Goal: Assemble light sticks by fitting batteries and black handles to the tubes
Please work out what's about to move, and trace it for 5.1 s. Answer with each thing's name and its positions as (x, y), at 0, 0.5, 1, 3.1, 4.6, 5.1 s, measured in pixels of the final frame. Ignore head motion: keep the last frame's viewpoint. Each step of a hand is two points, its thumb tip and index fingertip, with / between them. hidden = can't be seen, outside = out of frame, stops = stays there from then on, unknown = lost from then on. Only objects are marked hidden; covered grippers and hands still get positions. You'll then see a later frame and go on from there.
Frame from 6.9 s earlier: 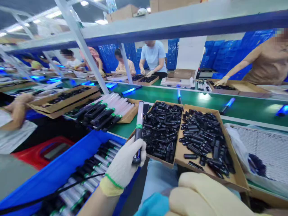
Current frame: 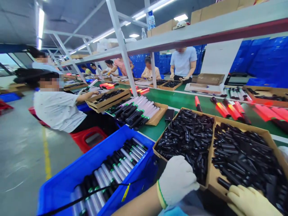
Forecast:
light stick with black handle and green band: hidden hidden (200, 118) outside (266, 170) (268, 166)

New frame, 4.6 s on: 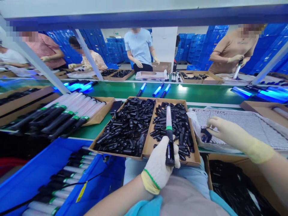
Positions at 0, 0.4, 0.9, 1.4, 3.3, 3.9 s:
light stick with black handle and green band: (169, 133) (171, 130) (157, 120) (165, 129) (122, 132) (119, 132)
left hand: (166, 137)/(174, 140) (170, 136)/(175, 137) (154, 122)/(162, 123) (161, 133)/(170, 134) (118, 139)/(127, 137) (116, 138)/(125, 135)
right hand: (205, 130)/(208, 132) (171, 147)/(173, 151) unknown

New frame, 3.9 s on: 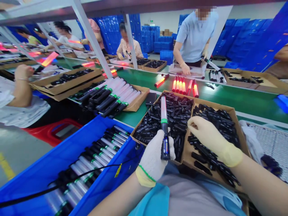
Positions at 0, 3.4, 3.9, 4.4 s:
light stick with black handle and green band: hidden hidden (228, 140) (232, 144)
right hand: (191, 125)/(189, 128) outside/(287, 146) (255, 160)/(264, 165) (274, 157)/(272, 161)

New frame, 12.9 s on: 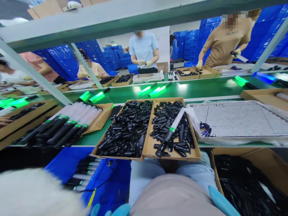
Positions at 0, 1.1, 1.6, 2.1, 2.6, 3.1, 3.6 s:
light stick with black handle and green band: (171, 131) (171, 131) (171, 131) (171, 130) (166, 124) (175, 132) (169, 131)
small purple battery: hidden hidden hidden hidden hidden (189, 149) (163, 157)

